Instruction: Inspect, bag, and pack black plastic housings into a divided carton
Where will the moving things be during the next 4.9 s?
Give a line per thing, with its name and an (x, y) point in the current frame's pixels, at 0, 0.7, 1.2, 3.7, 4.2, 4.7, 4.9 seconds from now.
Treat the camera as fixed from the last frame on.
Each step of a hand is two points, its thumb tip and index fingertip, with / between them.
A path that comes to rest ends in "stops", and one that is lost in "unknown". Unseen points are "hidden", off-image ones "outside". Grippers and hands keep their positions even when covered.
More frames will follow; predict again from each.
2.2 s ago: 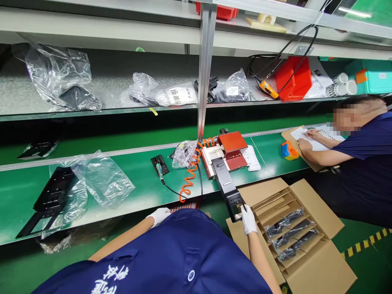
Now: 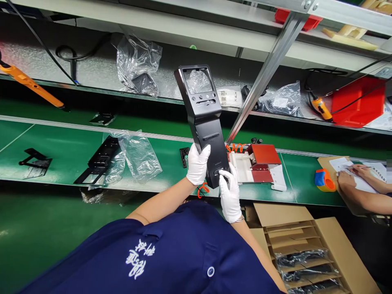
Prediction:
long black plastic housing: (205, 127) (209, 132) (209, 133) (273, 184) (260, 187) (224, 174) (223, 174)
left hand: (210, 144)/(209, 142) (214, 146)/(212, 143) (212, 143)/(210, 140) (232, 175)/(235, 159) (225, 177)/(225, 174) unknown
right hand: (222, 177)/(219, 173) (232, 174)/(230, 167) (233, 177)/(229, 169) (322, 197)/(313, 197) unknown

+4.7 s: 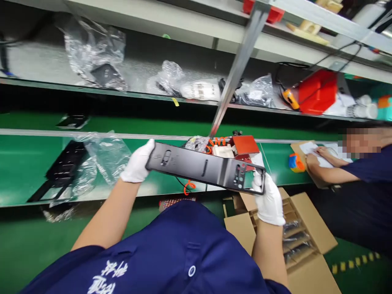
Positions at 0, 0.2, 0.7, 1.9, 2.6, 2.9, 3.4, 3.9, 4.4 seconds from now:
long black plastic housing: (207, 168) (204, 169) (243, 183) (254, 183) (262, 186) (235, 151) (208, 132) (185, 117) (187, 126)
right hand: (268, 175)/(261, 177) (268, 174)/(260, 179) (291, 183)/(291, 192) (295, 180)/(290, 191) (301, 169)/(297, 152) (270, 166)/(274, 152) (221, 174)/(227, 155) (215, 174)/(213, 168) (219, 176)/(217, 165)

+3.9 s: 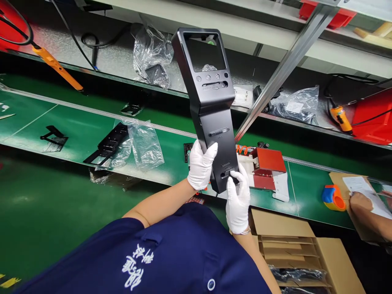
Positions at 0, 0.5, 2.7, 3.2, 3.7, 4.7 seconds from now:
long black plastic housing: (213, 118) (212, 127) hidden (144, 159) (142, 158) (144, 156)
left hand: (216, 142)/(214, 140) (207, 134)/(209, 133) (149, 155)/(150, 151) (93, 128)/(118, 117) (94, 125)/(112, 117) (112, 122)/(120, 115)

